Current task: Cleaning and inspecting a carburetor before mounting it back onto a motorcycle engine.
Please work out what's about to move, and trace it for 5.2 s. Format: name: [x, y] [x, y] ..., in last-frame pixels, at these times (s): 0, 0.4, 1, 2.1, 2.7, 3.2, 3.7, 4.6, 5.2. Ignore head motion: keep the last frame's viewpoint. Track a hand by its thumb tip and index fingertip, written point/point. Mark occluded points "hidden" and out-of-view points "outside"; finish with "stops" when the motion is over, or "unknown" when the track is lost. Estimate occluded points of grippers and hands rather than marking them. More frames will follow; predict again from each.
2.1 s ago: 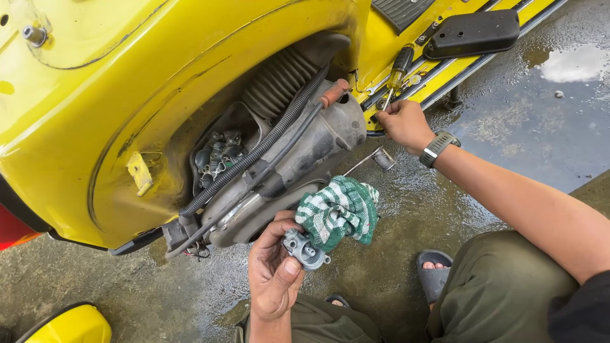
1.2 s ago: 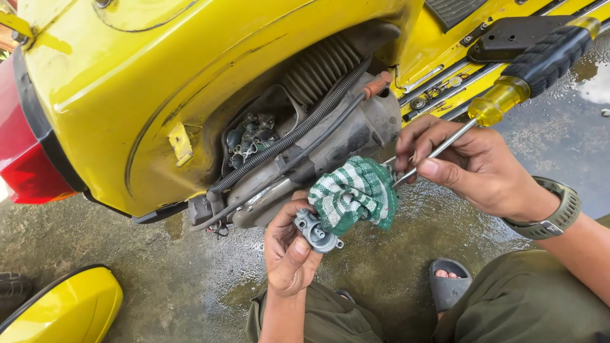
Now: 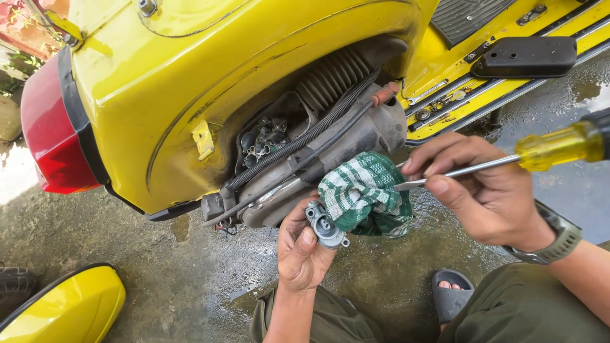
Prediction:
small grey metal carburetor part with white float: [326, 227] [338, 234] [377, 221] [353, 215] [347, 227] [342, 231] [345, 224] [345, 226] [342, 208]
green and white checked cloth: [365, 194] [381, 206] [414, 195] [379, 235] [391, 239] [386, 240] [387, 242] [386, 250] [390, 239]
screwdriver with yellow and black handle: [543, 152] [529, 150] [536, 152] [493, 256] [493, 240] [492, 249] [486, 252] [487, 251] [492, 224]
left hand: [311, 233]/[318, 202] [325, 241]/[338, 212] [366, 230]/[375, 199] [353, 230]/[354, 199] [356, 242]/[352, 213] [354, 243]/[350, 217] [353, 235]/[355, 211] [355, 241]/[350, 214] [354, 222]/[343, 193]
right hand: [433, 180]/[431, 175] [427, 181]/[421, 178] [447, 160]/[446, 151] [388, 231]/[384, 218] [395, 239]/[397, 227] [398, 239]/[399, 228] [391, 241]/[399, 232] [386, 240]/[404, 233] [383, 248]/[389, 204]

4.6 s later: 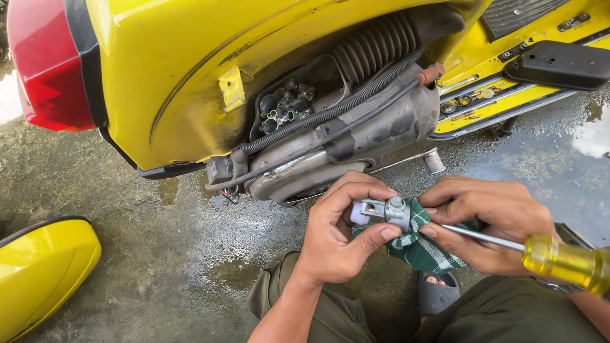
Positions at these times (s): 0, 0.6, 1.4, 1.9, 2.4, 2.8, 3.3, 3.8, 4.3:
small grey metal carburetor part with white float: [385, 212] [388, 191] [400, 187] [395, 184] [392, 182] [399, 188] [401, 188] [397, 183] [389, 184]
green and white checked cloth: [424, 242] [428, 231] [438, 228] [426, 229] [422, 226] [427, 233] [427, 235] [422, 228] [418, 228]
screwdriver with yellow and black handle: [547, 257] [557, 230] [586, 235] [565, 235] [554, 243] [558, 253] [557, 244] [549, 241] [540, 240]
left hand: [398, 229]/[391, 198] [402, 208]/[390, 174] [415, 209]/[405, 163] [404, 207]/[391, 171] [401, 202]/[389, 172] [404, 213]/[395, 177] [403, 209]/[400, 173] [405, 205]/[395, 172] [402, 205]/[391, 169]
right hand: [426, 232]/[446, 226] [417, 240]/[433, 193] [436, 205]/[446, 193] [429, 202]/[436, 191] [427, 202]/[435, 188] [431, 207]/[439, 189] [438, 206]/[455, 193] [430, 200]/[442, 188] [420, 195]/[426, 189]

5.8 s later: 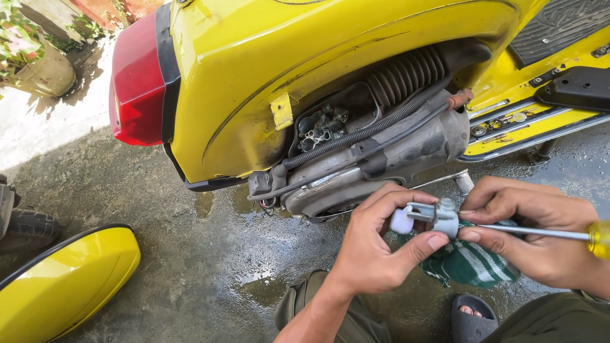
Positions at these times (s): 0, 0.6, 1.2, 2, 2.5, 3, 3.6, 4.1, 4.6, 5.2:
small grey metal carburetor part with white float: [431, 216] [430, 227] [429, 220] [431, 223] [436, 223] [411, 219] [431, 219] [426, 211] stops
green and white checked cloth: [472, 261] [462, 268] [456, 263] [461, 269] [461, 269] [500, 268] [493, 272] [467, 260] [466, 254] [470, 248]
screwdriver with yellow and black handle: [598, 239] [588, 242] [572, 255] [568, 244] [568, 260] outside outside outside [594, 261] [581, 286]
left hand: [444, 237]/[436, 202] [441, 248]/[432, 207] [443, 245]/[433, 203] [444, 247]/[435, 205] [448, 249]/[440, 208] [407, 237]/[421, 203] [430, 238]/[440, 204] [441, 228]/[428, 195] stops
right hand: [465, 236]/[474, 230] [467, 245]/[475, 239] [466, 241]/[477, 237] [470, 244]/[478, 238] [474, 249]/[472, 236] [532, 235]/[530, 221] [476, 256]/[495, 245] [466, 232]/[476, 227] [466, 225]/[477, 223] [461, 234]/[478, 228]

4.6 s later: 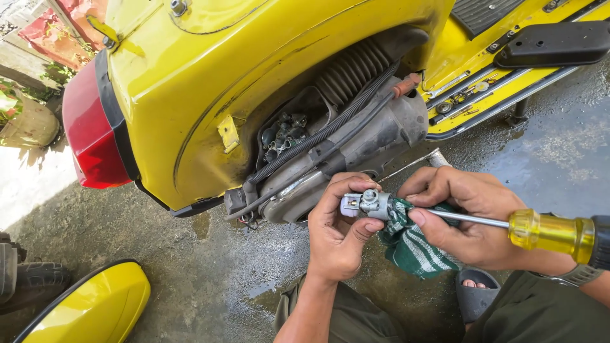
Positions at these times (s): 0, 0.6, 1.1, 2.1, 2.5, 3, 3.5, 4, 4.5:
small grey metal carburetor part with white float: [367, 204] [371, 204] [366, 210] [370, 215] [360, 221] [370, 215] [357, 200] [369, 199] [363, 196]
green and white checked cloth: [419, 242] [420, 236] [442, 241] [416, 253] [454, 268] [426, 255] [412, 238] [421, 235] [418, 232]
screwdriver with yellow and black handle: [532, 231] [522, 258] [579, 260] [522, 224] [562, 181] [550, 254] [553, 244] [539, 266] [542, 240]
left hand: [379, 219]/[369, 188] [381, 223]/[374, 189] [365, 229]/[369, 192] [378, 234]/[374, 201] [352, 238]/[365, 203] [375, 237]/[376, 201] [356, 218]/[361, 185] [368, 218]/[370, 184] [364, 210]/[367, 180]
right hand: [415, 214]/[427, 210] [411, 224]/[425, 216] [441, 224]/[464, 220] [402, 236]/[425, 228] [447, 230]/[469, 225] [411, 236]/[434, 232] [431, 214]/[432, 207] [423, 228]/[429, 220] [417, 224]/[424, 214]

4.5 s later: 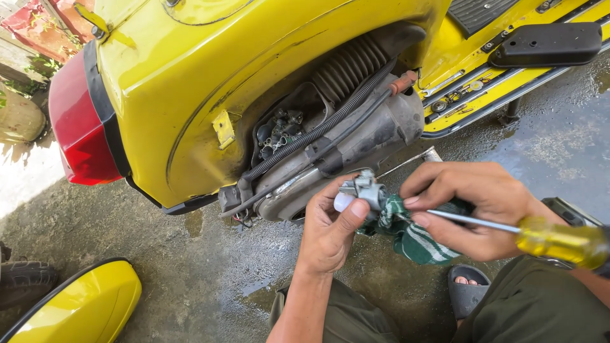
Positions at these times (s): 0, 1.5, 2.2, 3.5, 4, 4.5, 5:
small grey metal carburetor part with white float: [361, 192] [366, 208] [347, 209] [377, 191] [333, 188] [336, 152] [427, 201]
green and white checked cloth: [417, 229] [409, 206] [420, 207] [432, 237] [398, 195] [391, 187] [497, 166]
screwdriver with yellow and black handle: [541, 236] [496, 251] [549, 180] [557, 180] outside outside [599, 132]
left hand: [362, 207]/[365, 176] [367, 226]/[367, 191] [346, 230]/[348, 191] [372, 206]/[376, 174] [324, 206]/[337, 168] [326, 184]/[336, 126] [444, 250]/[422, 168]
right hand: [417, 220]/[423, 210] [393, 199]/[410, 183] [418, 171]/[438, 178] [437, 200]/[447, 195] [497, 170]/[509, 163] outside/[571, 136] [569, 144]/[537, 116]

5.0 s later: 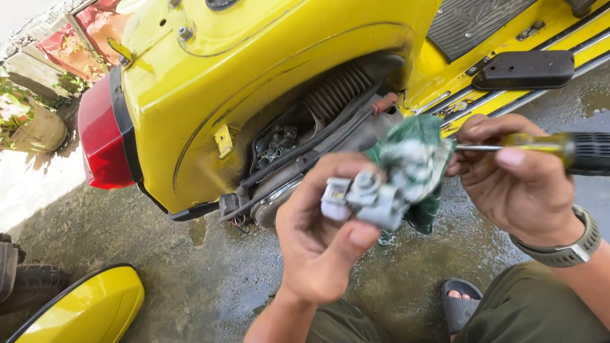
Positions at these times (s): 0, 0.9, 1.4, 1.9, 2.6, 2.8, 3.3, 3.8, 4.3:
small grey metal carburetor part with white float: [364, 198] [312, 197] [330, 198] [328, 190] [332, 194] [338, 197] [331, 188] [334, 188] [339, 188]
green and white checked cloth: [412, 171] [395, 198] [369, 216] [372, 223] [398, 222] [402, 210] [400, 206] [385, 208] [381, 208]
screwdriver with yellow and black handle: [522, 150] [496, 240] [471, 253] [483, 217] [475, 152] [472, 144] [489, 164] [479, 176] [468, 178]
left hand: [368, 231]/[367, 174] [312, 214]/[316, 181] [325, 213]/[333, 183] [332, 204]/[330, 178] [327, 210]/[339, 181] [334, 210]/[345, 184] [332, 203]/[335, 176] [343, 204]/[339, 176] [353, 201]/[341, 175]
right hand: [502, 159]/[477, 136] [452, 223]/[432, 198] [437, 254]/[413, 227] [459, 232]/[423, 212] [482, 145]/[436, 160] [477, 132]/[442, 155] [458, 179]/[447, 168] [433, 186]/[427, 181] [424, 181]/[412, 177]

